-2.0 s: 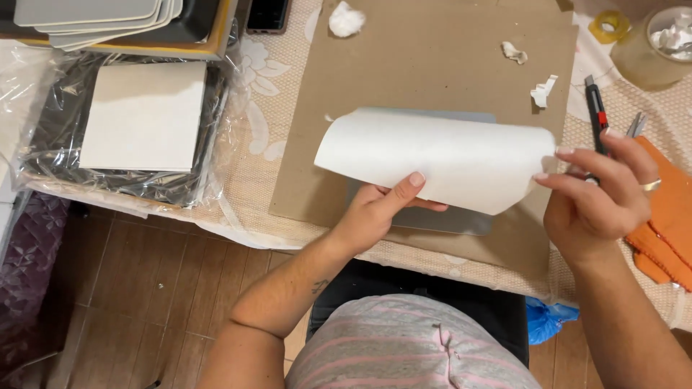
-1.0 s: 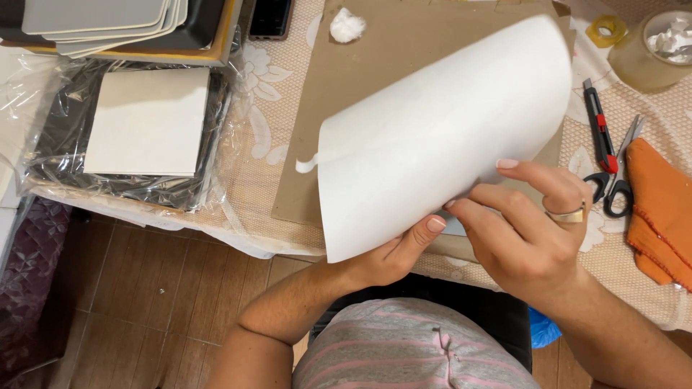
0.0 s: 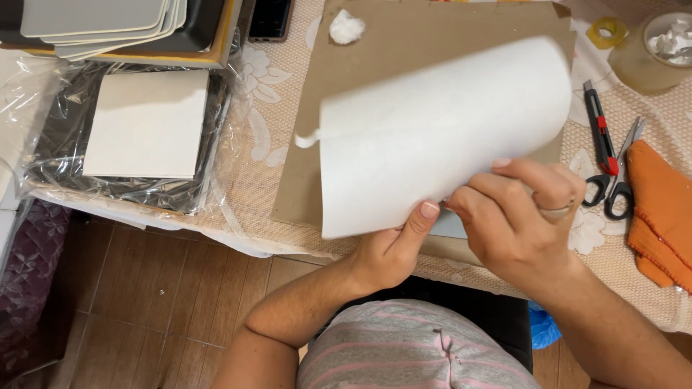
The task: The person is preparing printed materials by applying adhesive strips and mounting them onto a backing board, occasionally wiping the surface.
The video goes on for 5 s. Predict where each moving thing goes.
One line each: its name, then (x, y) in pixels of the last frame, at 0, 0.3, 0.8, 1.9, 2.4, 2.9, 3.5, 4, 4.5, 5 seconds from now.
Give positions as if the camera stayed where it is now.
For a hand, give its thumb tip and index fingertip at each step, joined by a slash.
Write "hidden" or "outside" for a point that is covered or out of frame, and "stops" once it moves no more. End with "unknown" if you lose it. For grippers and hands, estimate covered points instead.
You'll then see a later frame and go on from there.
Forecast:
cat-print paper sheet with white back: (438, 135) (452, 120) (479, 125) (411, 207) (367, 159) (384, 181) (362, 183) (352, 198) (360, 189) (386, 160)
left hand: (429, 206)/(451, 180) (420, 188)/(435, 168) (263, 137)/(281, 149) (364, 175)/(373, 120) (336, 203)/(330, 145) (330, 221)/(327, 178) (316, 228)/(316, 176) (325, 242)/(325, 186) (329, 220)/(327, 169) (336, 172)/(320, 147)
right hand: (460, 190)/(455, 202) (449, 198)/(457, 201) (468, 206)/(477, 203) (487, 230)/(492, 222) (443, 216)/(465, 195) (453, 194)/(480, 190) (427, 208)/(434, 198) (409, 210)/(404, 207) (424, 203)/(423, 207) (476, 180)/(478, 184)

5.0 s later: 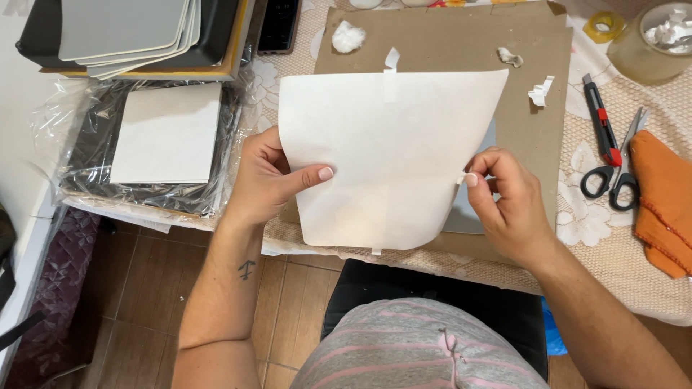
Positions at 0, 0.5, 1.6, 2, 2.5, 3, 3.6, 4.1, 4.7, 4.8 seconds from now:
cat-print paper sheet with white back: (384, 157) (386, 148) (368, 158) (363, 162) (366, 165) (362, 164) (393, 161) stops
white tape backing strip: (461, 178) (461, 173) (439, 185) (438, 194) (448, 200) (451, 205) (443, 176) (449, 183) (446, 182) (443, 183)
left hand: (335, 169)/(320, 147) (340, 171)/(328, 146) (312, 160)/(298, 134) (311, 155)/(296, 129) (314, 158)/(299, 130) (308, 162)/(296, 132) (327, 174)/(349, 168) (445, 210)/(460, 133) (451, 213)/(462, 157) (451, 214)/(462, 154)
right hand: (473, 174)/(475, 178) (476, 172)/(461, 179) (438, 184)/(443, 199) (441, 195)/(448, 211) (451, 202)/(462, 219) (459, 202)/(466, 217) (477, 181)/(454, 180) (480, 192)/(466, 187) (456, 177)/(453, 174) (454, 177)/(448, 175)

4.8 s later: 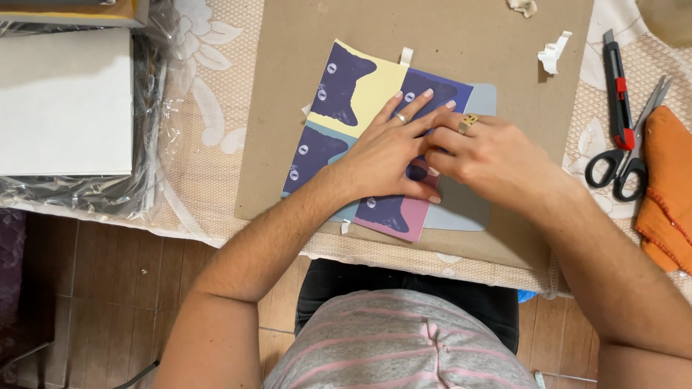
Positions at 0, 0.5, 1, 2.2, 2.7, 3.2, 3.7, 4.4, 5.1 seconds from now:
cat-print paper sheet with white back: (378, 140) (378, 140) (378, 140) (378, 145) (394, 27) (339, 114) stops
white tape backing strip: (432, 170) (476, 130) (528, 82) hidden hidden hidden hidden hidden hidden
white tape backing strip: (407, 56) (407, 56) (407, 56) (399, 62) (399, 95) (398, 132) (398, 172) (397, 153) (397, 147)
left hand: (439, 205)/(455, 132) (439, 204)/(454, 131) (440, 200)/(458, 127) (366, 84)/(343, 29) (283, 17)/(281, 1) (308, 177)/(320, 171) (390, 186)/(423, 103) (390, 193)/(417, 90) (388, 192)/(418, 89)
right hand: (445, 162)/(438, 161) (429, 154)/(427, 155) (544, 99)/(531, 95) (396, 57)/(407, 57) unknown

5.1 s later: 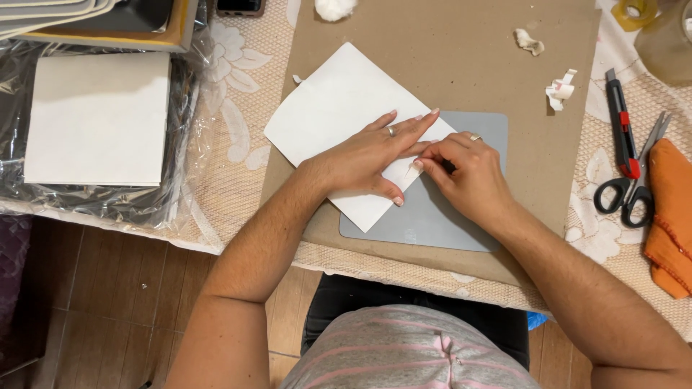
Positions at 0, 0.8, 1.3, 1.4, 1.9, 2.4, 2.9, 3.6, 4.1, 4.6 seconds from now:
white tape backing strip: (414, 168) (416, 162) (415, 161) (414, 162) (413, 161) (410, 161) (576, 79) hidden hidden hidden
left hand: (405, 211)/(436, 115) (407, 209)/(436, 116) (405, 209)/(436, 116) (405, 209)/(436, 115) (406, 209)/(437, 115) (406, 208)/(437, 110) (403, 201)/(432, 108) (333, 82)/(307, 39) (347, 83)/(322, 82) (297, 171)/(297, 172)
right hand: (421, 162)/(426, 162) (423, 156)/(428, 158) (424, 155)/(428, 157) (424, 155)/(428, 157) (424, 153)/(428, 156) (427, 152)/(430, 154) (575, 81)/(578, 93) (549, 89)/(567, 89) (548, 95)/(566, 82) (427, 186)/(432, 153)

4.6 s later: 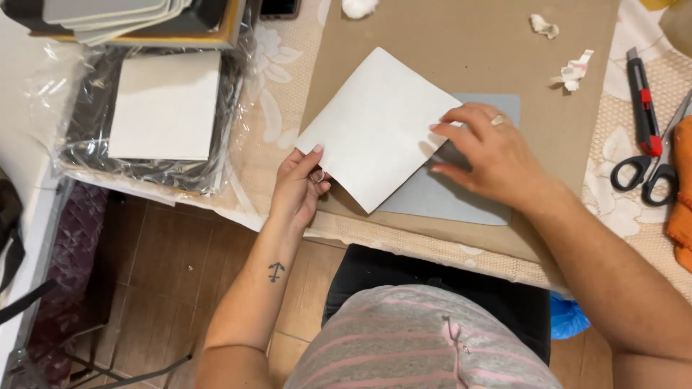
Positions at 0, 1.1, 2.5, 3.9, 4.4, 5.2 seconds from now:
cat-print paper sheet with white back: (376, 130) (363, 137) (369, 143) stops
white tape backing strip: (432, 137) (432, 140) (422, 150) stops
left hand: (321, 149)/(322, 151) (315, 169)/(312, 172) (427, 186)/(437, 86) (426, 188)/(432, 78) stops
right hand: (438, 162)/(440, 128) (438, 143)/(443, 140) (429, 149)/(427, 145) (415, 147)/(413, 143) stops

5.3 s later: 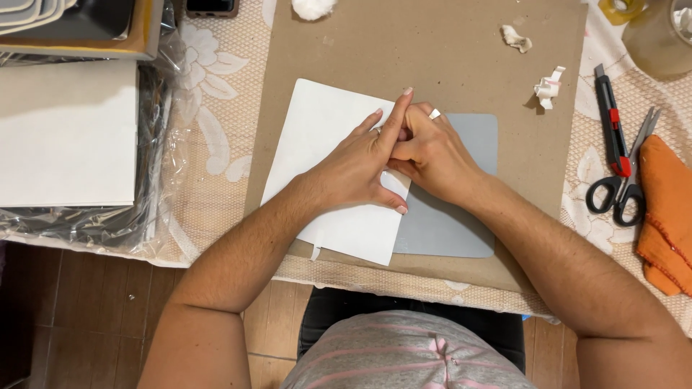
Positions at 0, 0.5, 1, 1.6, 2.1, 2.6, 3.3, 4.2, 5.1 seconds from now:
cat-print paper sheet with white back: (337, 171) (337, 171) (337, 171) (337, 171) (337, 171) (337, 171) (337, 171) (377, 178) (328, 191)
white tape backing strip: (391, 170) (391, 169) (390, 169) (389, 169) (387, 172) (506, 94) hidden hidden hidden
left hand: (409, 219)/(408, 98) (409, 218)/(410, 95) (408, 217)/(411, 94) (406, 218)/(411, 92) (406, 218)/(410, 91) (414, 194)/(386, 75) (407, 154)/(374, 69) (368, 119)/(355, 83) (410, 220)/(406, 161)
right hand: (387, 162)/(391, 165) (384, 159)/(391, 163) (386, 150)/(396, 162) (389, 146)/(395, 158) (391, 146)/(395, 154) (522, 83)/(518, 80) (463, 183)/(472, 169) (387, 271)/(383, 263) (418, 198)/(423, 195)

